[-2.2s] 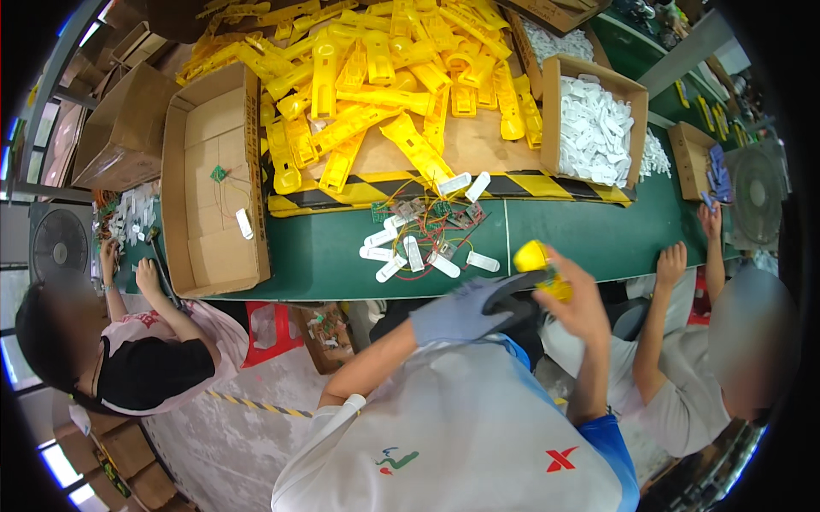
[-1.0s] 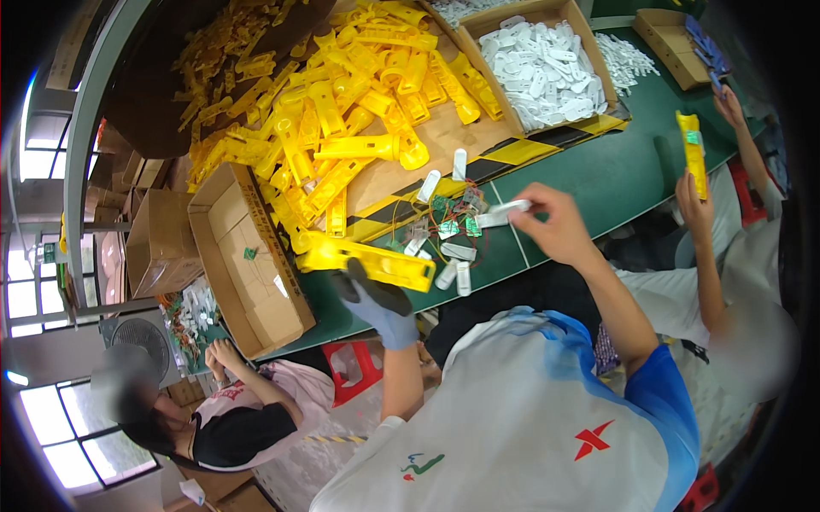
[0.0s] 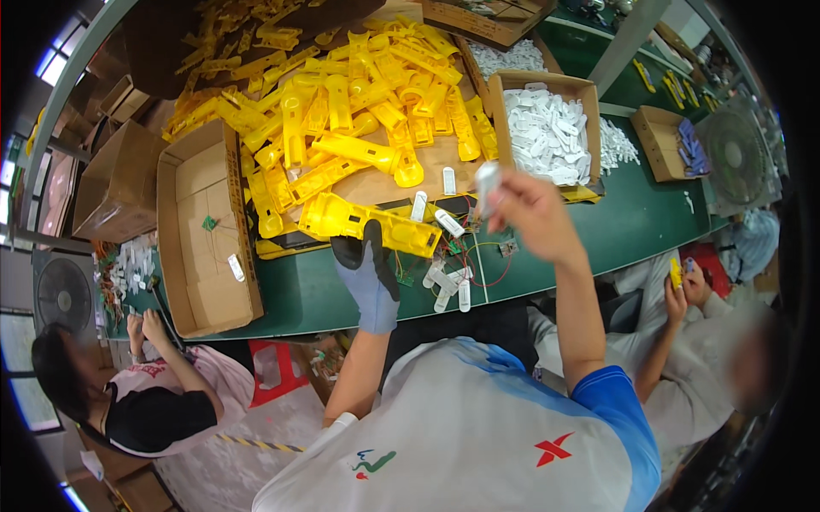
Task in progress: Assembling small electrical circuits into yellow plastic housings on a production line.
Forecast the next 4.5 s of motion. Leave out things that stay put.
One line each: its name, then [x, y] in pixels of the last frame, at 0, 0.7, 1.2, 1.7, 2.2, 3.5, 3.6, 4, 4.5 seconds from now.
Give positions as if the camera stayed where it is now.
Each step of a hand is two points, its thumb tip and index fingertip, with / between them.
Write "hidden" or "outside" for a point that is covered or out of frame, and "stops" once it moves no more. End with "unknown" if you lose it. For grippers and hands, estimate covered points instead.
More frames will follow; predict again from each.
yellow plastic housing: [372, 225] [393, 236] [417, 223] [353, 208] [339, 217] [402, 268] [403, 270] [413, 280] [422, 275]
wired circuit board with white battery: [482, 211] [454, 262] [462, 279] [459, 261] [470, 267] [433, 263] [433, 265] [431, 263] [428, 255]
left hand: [368, 227]/[353, 220] [380, 237]/[375, 223] [400, 212]/[397, 203] [339, 199]/[332, 191] [335, 213]/[321, 204] [419, 268]/[413, 255] [420, 271]/[413, 258] [393, 248]/[416, 253] [402, 249]/[422, 257]
right hand: [493, 198]/[480, 192] [449, 264]/[441, 231] [463, 277]/[455, 223] [472, 291]/[473, 263] [473, 284]/[480, 260] [446, 263]/[442, 254] [447, 267]/[444, 258] [446, 267]/[445, 258] [442, 260]/[442, 254]

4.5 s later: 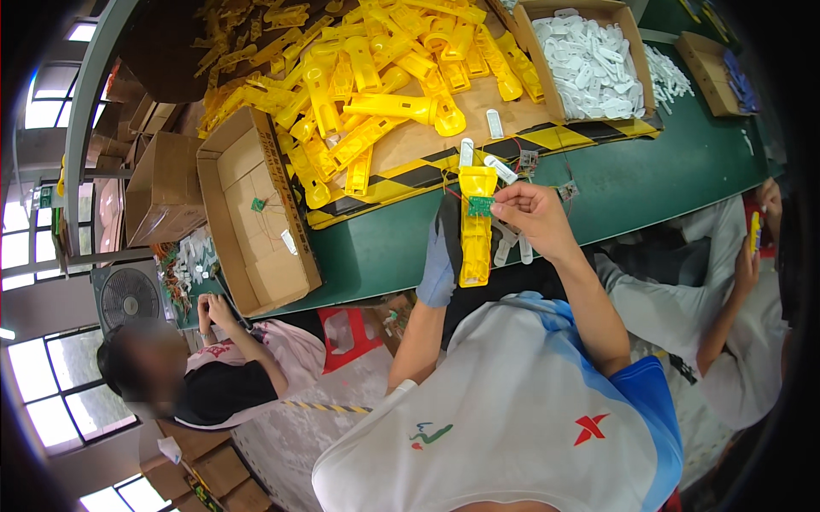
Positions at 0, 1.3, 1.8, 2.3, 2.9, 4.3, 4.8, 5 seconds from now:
yellow plastic housing: [475, 228] [473, 237] [476, 227] [471, 226] [494, 209] [499, 213] [550, 217] [628, 203]
wired circuit board with white battery: [480, 206] [469, 220] [469, 207] [461, 209] [496, 200] [499, 200] [550, 211] [626, 189]
small white plastic piece: hidden hidden [587, 107] [583, 168] [515, 200] [512, 198] hidden hidden
left hand: [449, 203]/[473, 209] [474, 222]/[470, 210] [475, 209]/[467, 191] [467, 212]/[462, 195] [498, 212]/[494, 189] [502, 209]/[498, 191] [546, 243]/[543, 200] [499, 203]/[497, 166]
right hand: [494, 210]/[494, 204] [535, 181]/[535, 180] [582, 124]/[584, 104] [587, 171]/[591, 161] [519, 210]/[515, 201] [514, 213]/[509, 190] [550, 234]/[568, 178] [620, 210]/[630, 174]

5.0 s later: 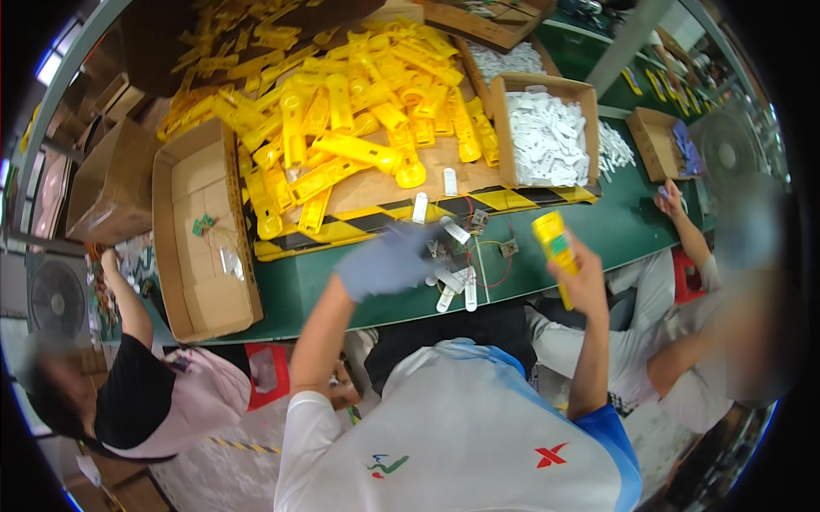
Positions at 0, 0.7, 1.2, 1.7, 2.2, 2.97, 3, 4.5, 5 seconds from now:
yellow plastic housing: [560, 256] [606, 229] hidden hidden hidden hidden hidden hidden hidden
yellow plastic housing: [357, 150] [315, 211] [456, 305] [477, 295] [480, 295] [428, 263] [429, 264] [374, 210] [432, 276]
wired circuit board with white battery: [559, 244] [606, 215] hidden hidden hidden hidden hidden hidden hidden
wired circuit board with white battery: [497, 259] [512, 260] [572, 267] [530, 330] [525, 301] [516, 295] [514, 294] [515, 297] [470, 260]
left hand: [445, 254]/[444, 221] [339, 219]/[301, 194] [425, 282]/[463, 273] [467, 274]/[501, 272] [486, 294]/[484, 261] [425, 274]/[430, 232] [425, 278]/[431, 233] [348, 196]/[369, 167] [428, 248]/[430, 231]
right hand: [552, 263]/[562, 231] [501, 255]/[504, 239] [512, 315]/[515, 300] [492, 384]/[488, 368] [502, 289]/[505, 275] [490, 292]/[491, 291] [488, 290]/[489, 288] [489, 308]/[483, 279] [455, 261]/[452, 258]

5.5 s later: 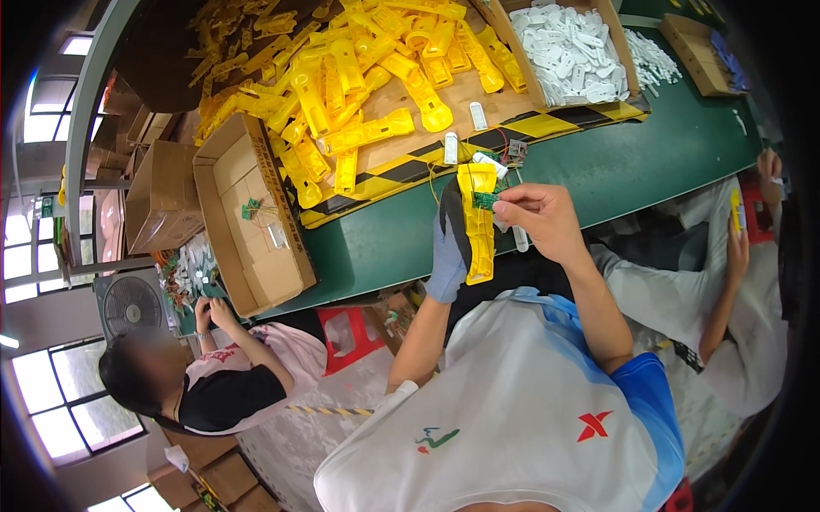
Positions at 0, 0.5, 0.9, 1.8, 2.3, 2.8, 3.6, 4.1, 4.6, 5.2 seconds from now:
yellow plastic housing: [479, 223] [486, 222] [491, 222] [491, 228] [491, 226] [498, 219] [503, 218] [502, 216] [497, 211] [504, 209]
wired circuit board with white battery: [484, 201] [488, 207] [494, 200] [486, 212] [486, 208] [496, 207] [502, 207] [504, 207] stops
small white plastic piece: hidden hidden hidden hidden [584, 99] [511, 202] [518, 204] [513, 206] [507, 198] [520, 195]
left hand: [458, 197]/[466, 183] [462, 196]/[479, 187] [485, 201]/[485, 181] [485, 211]/[479, 196] [491, 210]/[486, 195] [499, 210]/[486, 183] [501, 209]/[496, 186] [501, 211]/[496, 195] [501, 207]/[494, 191] [503, 209]/[496, 186]
right hand: [500, 209]/[497, 204] [504, 207]/[498, 202] [507, 203]/[505, 196] [501, 214]/[507, 220] [587, 103]/[588, 97] [517, 215]/[516, 205] [522, 218]/[517, 191] [518, 222]/[515, 205] [514, 210]/[512, 196] [520, 208]/[518, 191]

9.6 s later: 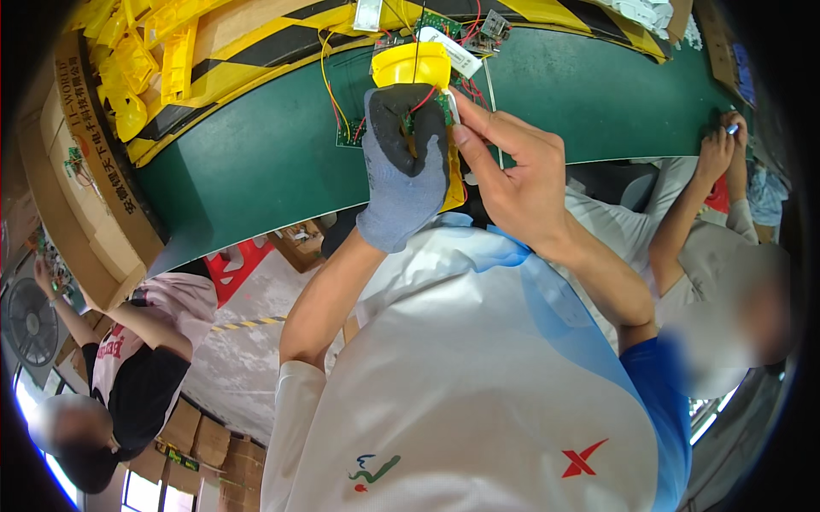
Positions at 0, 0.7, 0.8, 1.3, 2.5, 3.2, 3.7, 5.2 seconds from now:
yellow plastic housing: [425, 125] [515, 115] [599, 115] [689, 71] hidden hidden hidden hidden
yellow plastic housing: outside outside outside outside [189, 51] [314, 67] [423, 221] [209, 58]
wired circuit board with white battery: [437, 113] [522, 98] [610, 102] hidden hidden hidden hidden hidden
wired circuit board with white battery: [454, 46] [454, 46] [454, 46] [454, 46] hidden [544, 29] [600, 108] [502, 216]
small white plastic piece: [452, 109] [536, 84] hidden hidden hidden hidden hidden hidden
left hand: [439, 118]/[427, 96] [458, 158]/[413, 75] [428, 155]/[391, 87] outside [159, 112]/[144, 107] [218, 177]/[180, 148] [241, 311]/[195, 256] [227, 72]/[248, 23]
right hand: [464, 135]/[457, 94] [546, 97]/[538, 73] [623, 105]/[615, 87] [683, 73]/[683, 64] unknown

